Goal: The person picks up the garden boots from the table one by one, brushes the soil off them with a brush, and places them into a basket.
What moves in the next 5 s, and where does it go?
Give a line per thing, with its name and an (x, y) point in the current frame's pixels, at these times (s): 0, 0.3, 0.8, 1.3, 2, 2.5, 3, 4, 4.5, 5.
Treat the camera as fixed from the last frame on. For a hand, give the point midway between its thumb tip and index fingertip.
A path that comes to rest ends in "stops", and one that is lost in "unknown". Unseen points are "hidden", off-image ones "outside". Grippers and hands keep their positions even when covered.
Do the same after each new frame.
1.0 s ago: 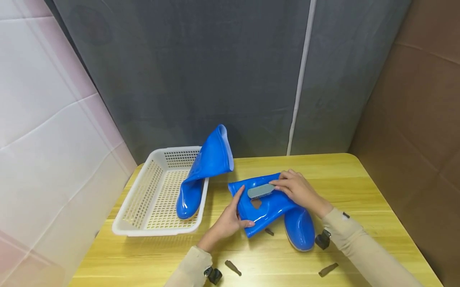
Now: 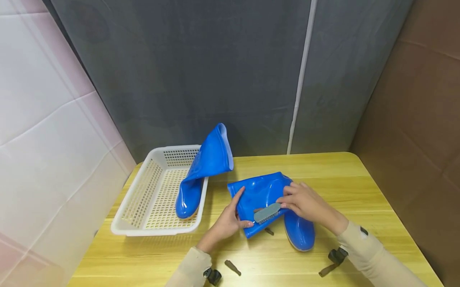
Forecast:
grey-blue scrub brush: (268, 212) (267, 198) (265, 196) (267, 218) (262, 201) (260, 221) (262, 233) (270, 245) (276, 242) (279, 242)
small brown piece of soil: (258, 210) (258, 208) (258, 204) (256, 216) (254, 214) (255, 220) (256, 226) (256, 229) stops
left hand: (239, 202) (239, 203) (239, 203) (237, 201) (235, 197) (235, 195) (235, 196) (234, 196) (237, 191) (239, 183)
right hand: (268, 204) (269, 193) (266, 191) (267, 209) (263, 197) (260, 210) (261, 222) (269, 234) (276, 233) (281, 235)

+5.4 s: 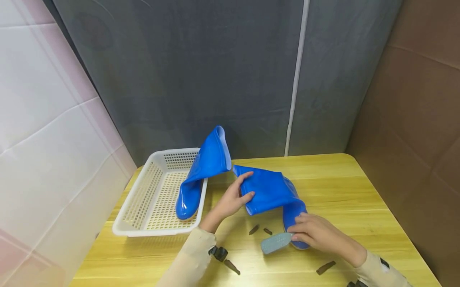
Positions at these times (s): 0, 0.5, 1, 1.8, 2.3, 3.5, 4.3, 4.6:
blue rubber boot: (277, 195) (277, 187) (282, 189) (292, 190) (294, 183) (304, 194) (306, 187) (306, 191)
grey-blue scrub brush: (277, 242) (278, 242) (279, 241) (281, 242) (283, 242) (288, 243) stops
left hand: (244, 182) (245, 163) (254, 153) (283, 161) (280, 164) (280, 189) (285, 192) (287, 193)

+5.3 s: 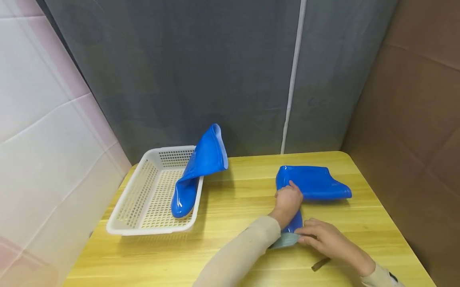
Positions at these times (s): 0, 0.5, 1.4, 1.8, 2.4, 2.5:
blue rubber boot: (302, 187) (299, 181) (283, 161) (268, 151) (252, 133) (251, 132)
grey-blue scrub brush: (286, 240) (286, 237) (283, 234) (286, 230) (291, 228) (291, 228)
left hand: (283, 187) (279, 181) (262, 161) (249, 151) (235, 135) (233, 134)
right hand: (285, 235) (286, 233) (284, 230) (288, 229) (294, 229) (294, 229)

